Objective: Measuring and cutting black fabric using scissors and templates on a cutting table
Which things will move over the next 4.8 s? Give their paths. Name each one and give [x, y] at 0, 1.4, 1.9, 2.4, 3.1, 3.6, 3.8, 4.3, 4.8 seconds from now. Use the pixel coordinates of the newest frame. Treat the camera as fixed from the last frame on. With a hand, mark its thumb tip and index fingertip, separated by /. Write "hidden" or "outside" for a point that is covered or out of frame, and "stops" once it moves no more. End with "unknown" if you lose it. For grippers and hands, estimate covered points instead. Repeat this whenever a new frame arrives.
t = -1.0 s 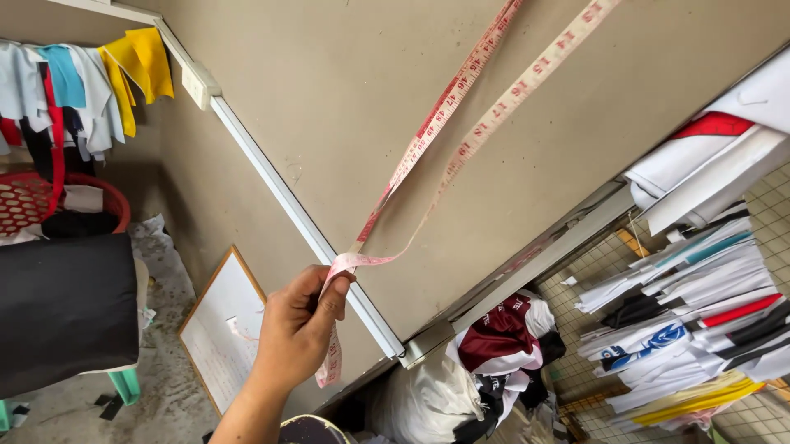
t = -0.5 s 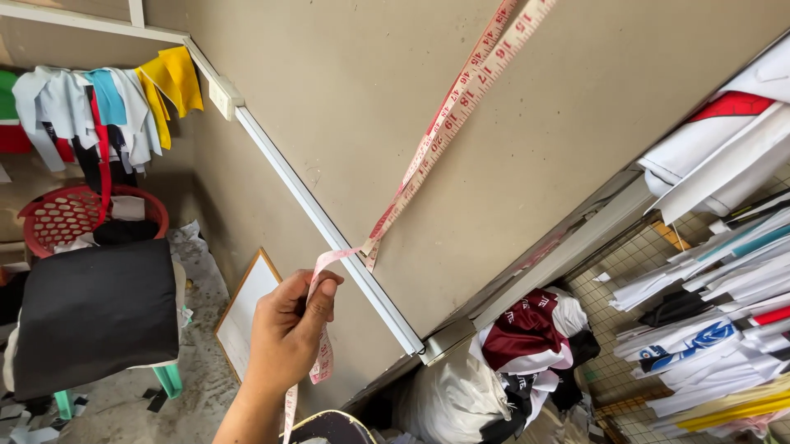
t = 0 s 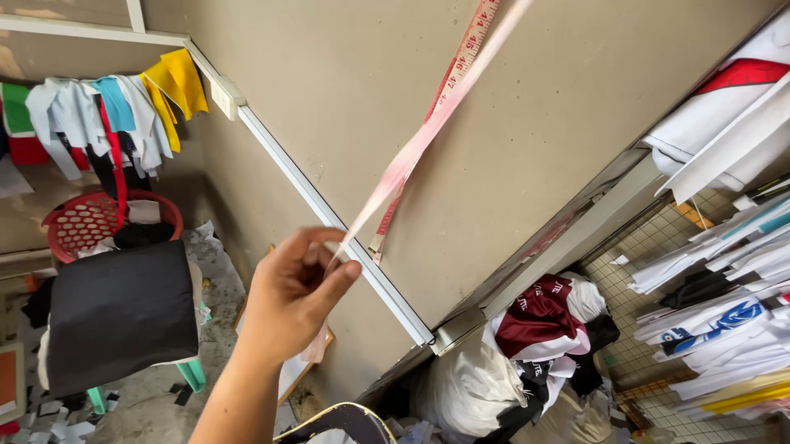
pink measuring tape: [411, 154] hidden hidden hidden outside outside outside outside outside
right hand: [650, 37]/[651, 62] outside outside outside outside outside outside outside outside

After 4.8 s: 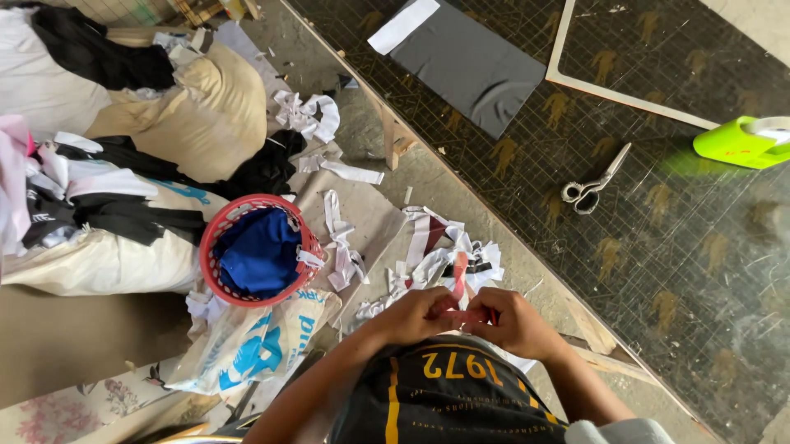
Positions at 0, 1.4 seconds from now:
pink measuring tape: [462, 316] [401, 302]
left hand: [460, 323]/[455, 312] [321, 230]/[301, 232]
right hand: [465, 328]/[470, 315] [470, 370]/[477, 380]

